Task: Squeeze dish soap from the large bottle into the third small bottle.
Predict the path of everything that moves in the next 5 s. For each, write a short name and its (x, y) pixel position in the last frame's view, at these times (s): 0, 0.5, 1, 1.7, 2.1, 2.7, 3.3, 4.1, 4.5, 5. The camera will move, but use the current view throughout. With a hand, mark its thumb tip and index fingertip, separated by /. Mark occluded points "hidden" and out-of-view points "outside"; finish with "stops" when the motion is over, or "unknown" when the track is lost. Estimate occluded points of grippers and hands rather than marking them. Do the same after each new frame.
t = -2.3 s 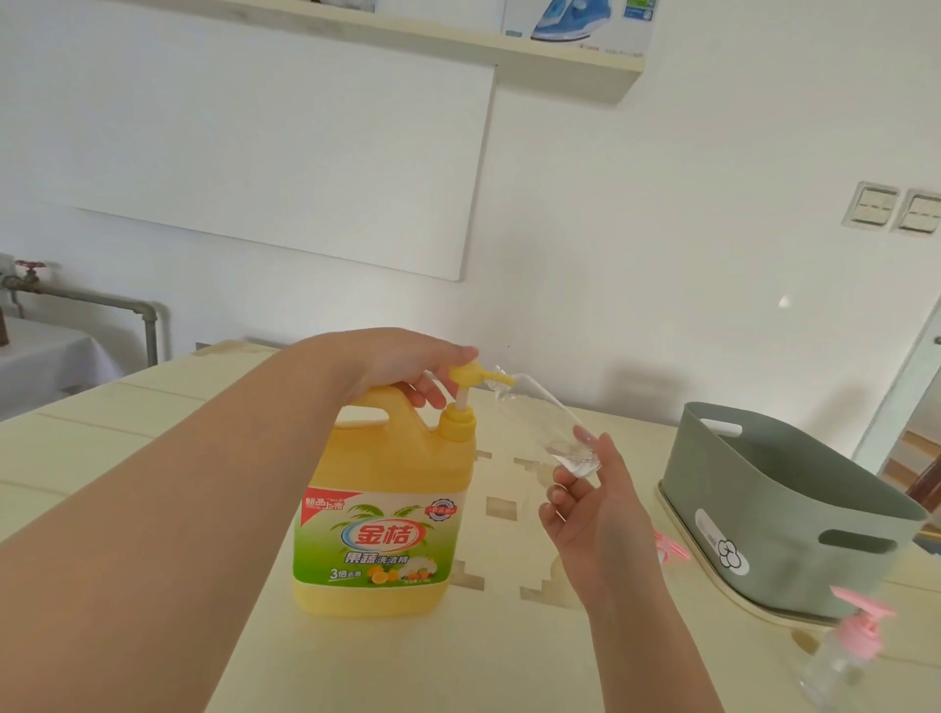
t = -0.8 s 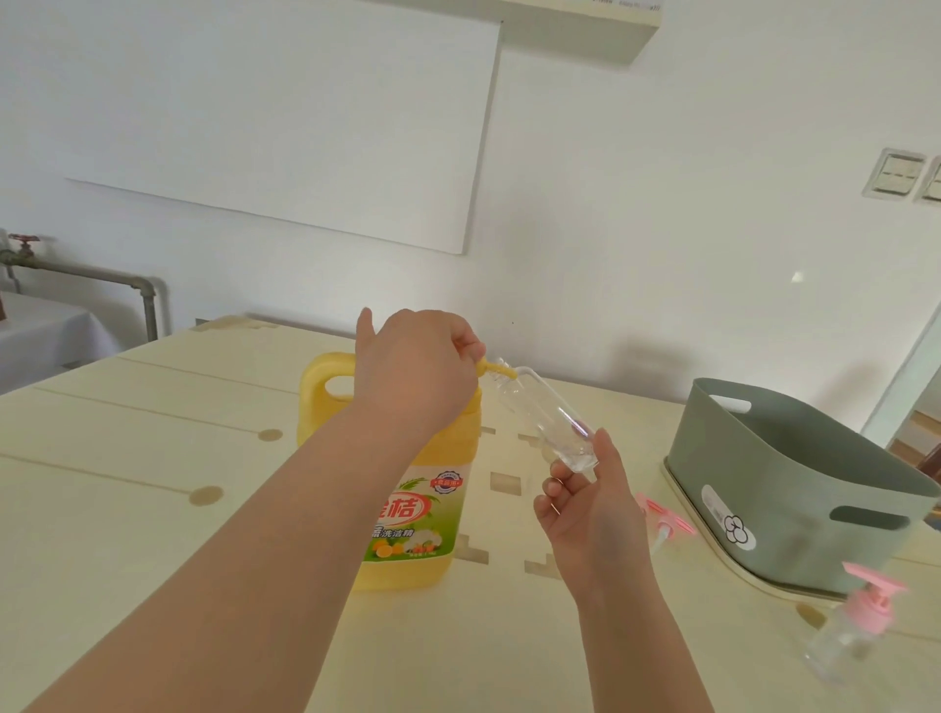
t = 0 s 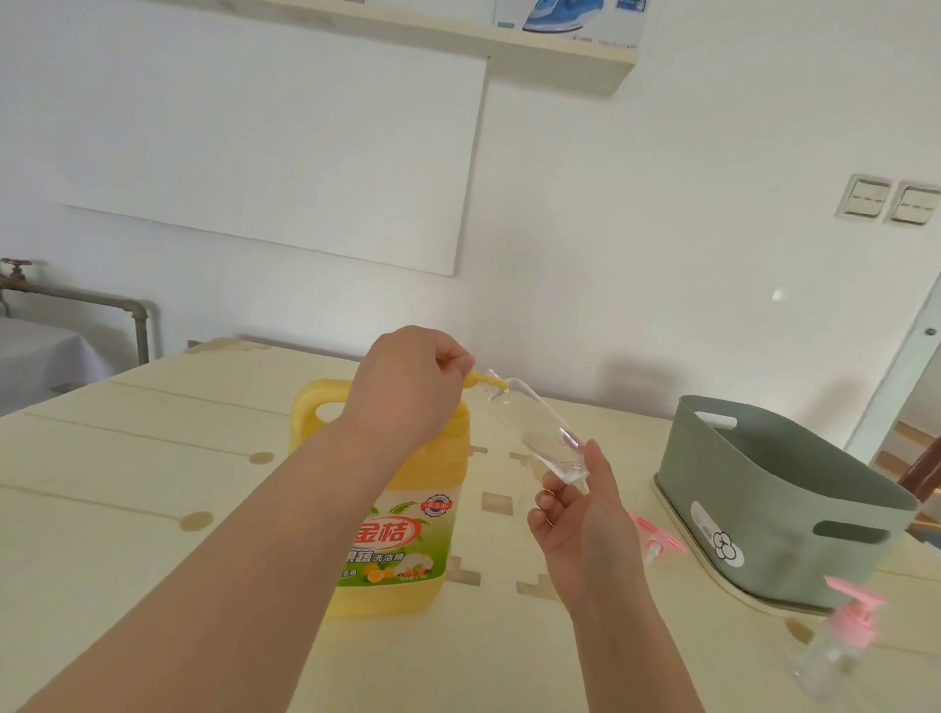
left hand: (462, 348)/(473, 355) (461, 362)/(467, 368) (465, 363)/(471, 366) (458, 359)/(472, 349) (453, 390)/(467, 383) (462, 392)/(467, 363) (453, 415)/(461, 380) (480, 488)/(449, 385) (476, 468)/(456, 362) (474, 455)/(459, 390)
right hand: (574, 436)/(554, 436) (572, 447)/(545, 449) (575, 445)/(547, 445) (577, 433)/(547, 440) (567, 449)/(540, 451) (577, 437)/(546, 439) (572, 445)/(542, 452) (572, 446)/(545, 453) (576, 434)/(550, 442) (570, 449)/(542, 454)

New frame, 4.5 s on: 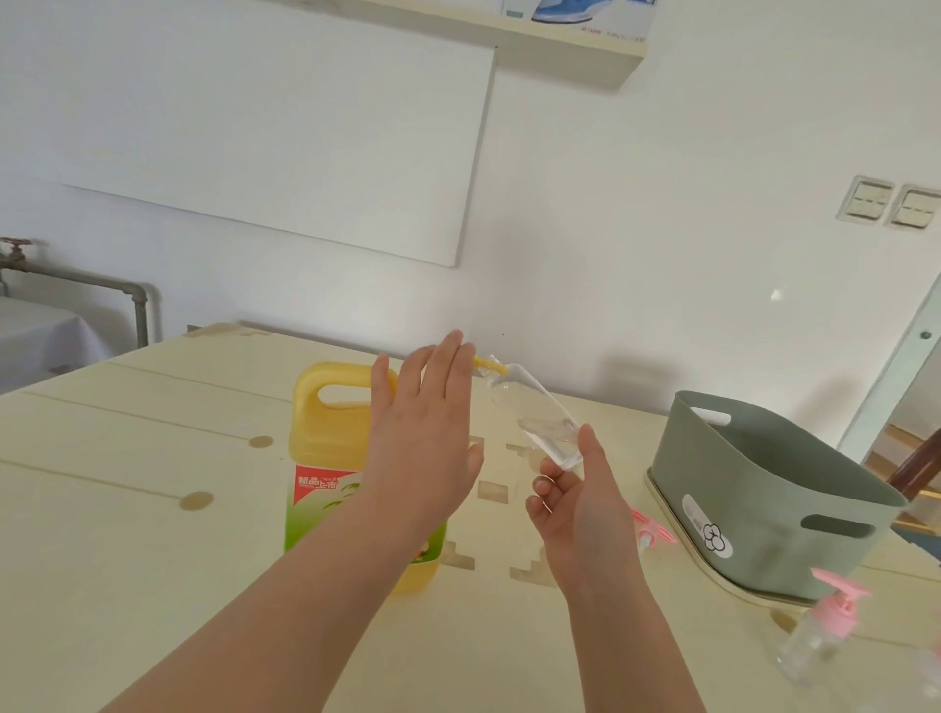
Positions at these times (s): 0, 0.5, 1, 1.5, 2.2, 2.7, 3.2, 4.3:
left hand: (474, 455)/(458, 350) (473, 442)/(460, 377) (477, 418)/(468, 343) (466, 412)/(463, 372) (463, 355)/(464, 376) (463, 345)/(471, 365) (453, 374)/(452, 393) (461, 358)/(466, 370)

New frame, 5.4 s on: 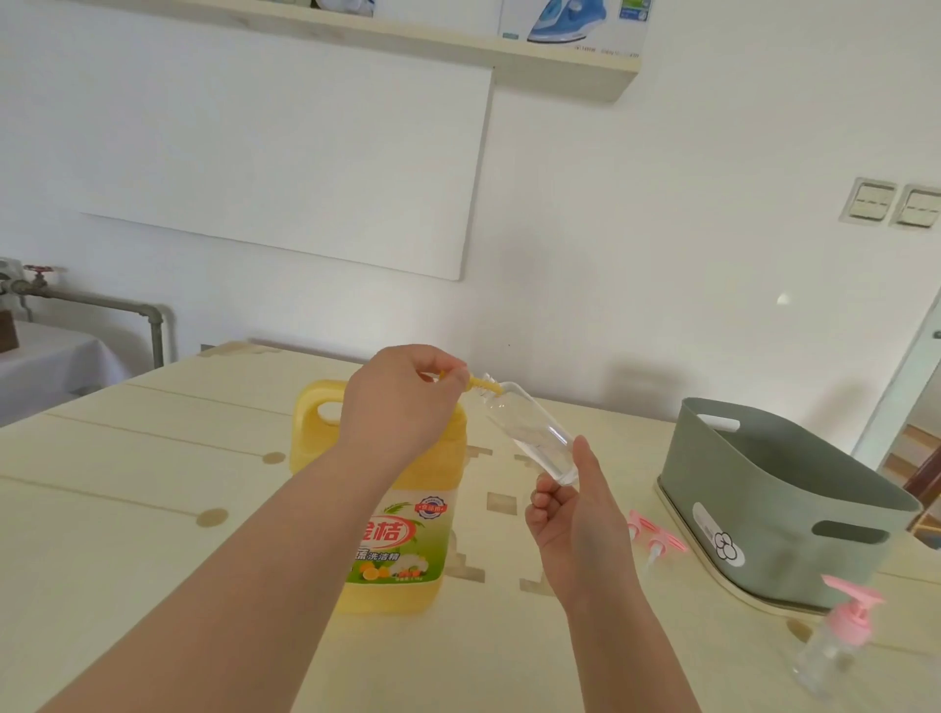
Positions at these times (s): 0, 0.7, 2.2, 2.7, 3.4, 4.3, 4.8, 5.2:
left hand: (463, 362)/(470, 370) (460, 376)/(466, 389) (459, 375)/(464, 392) (459, 356)/(470, 373) (465, 370)/(467, 383) (467, 354)/(466, 365) (464, 379)/(458, 393) (469, 359)/(469, 363)

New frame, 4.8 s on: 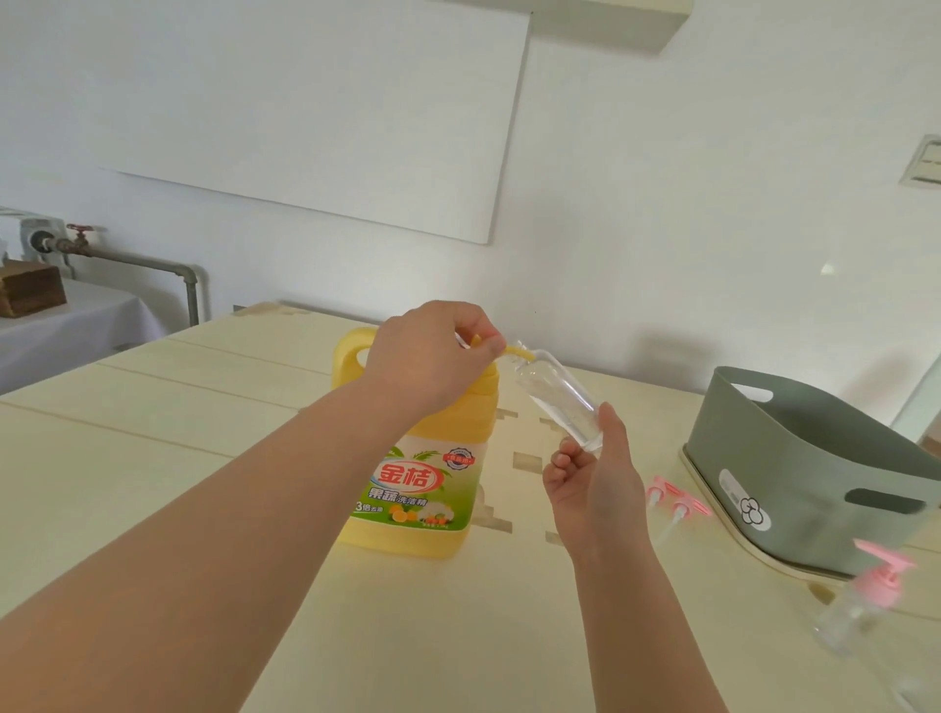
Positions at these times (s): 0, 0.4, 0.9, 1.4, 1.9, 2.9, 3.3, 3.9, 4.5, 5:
left hand: (503, 332)/(497, 346) (510, 312)/(509, 316) (508, 333)/(502, 337) (501, 319)/(498, 334) (506, 317)/(507, 328) (504, 304)/(504, 314) (496, 325)/(497, 341) (499, 312)/(504, 322) (500, 318)/(505, 333) (497, 327)/(505, 342)

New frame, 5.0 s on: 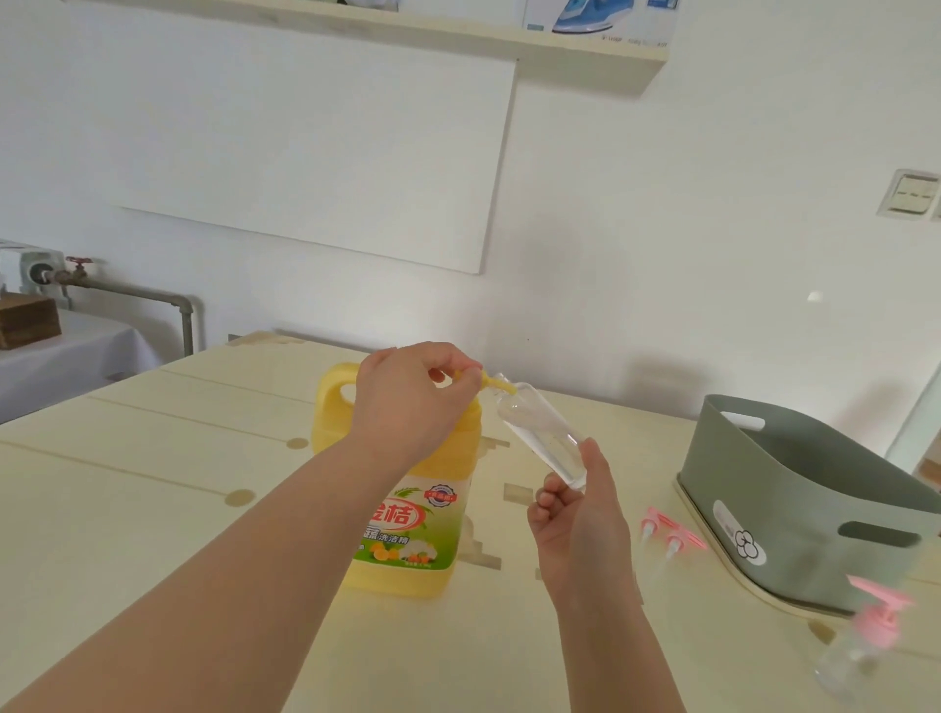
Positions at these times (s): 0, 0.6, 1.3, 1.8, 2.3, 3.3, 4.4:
left hand: (477, 363)/(485, 379) (479, 346)/(490, 354) (473, 362)/(484, 376) (478, 349)/(488, 364) (479, 354)/(485, 372) (479, 347)/(489, 362) (476, 351)/(487, 359)

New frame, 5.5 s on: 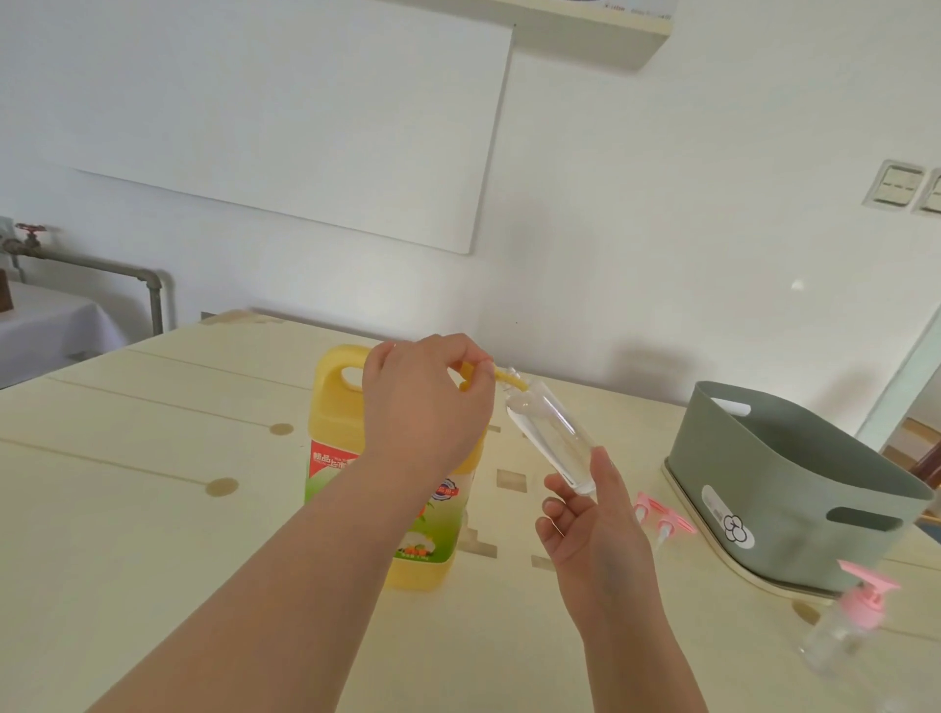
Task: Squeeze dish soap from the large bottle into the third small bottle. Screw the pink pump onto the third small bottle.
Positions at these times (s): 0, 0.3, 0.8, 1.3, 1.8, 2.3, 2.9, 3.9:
small clear plastic bottle: (553, 434) (549, 435) (557, 430) (563, 439) (559, 447) (551, 452) (626, 480) (632, 595)
left hand: (480, 347)/(490, 361) (477, 351)/(488, 365) (485, 346)/(496, 361) (483, 343)/(493, 361) (483, 363)/(501, 329) (455, 392)/(493, 324) (639, 496)/(611, 439) (650, 611)/(631, 564)
right hand: (587, 444)/(565, 443) (588, 447)/(567, 445) (596, 440)/(574, 437) (599, 452)/(576, 450) (597, 472)/(554, 454) (578, 485)/(527, 491) (661, 543)/(584, 495) (708, 578)/(704, 551)

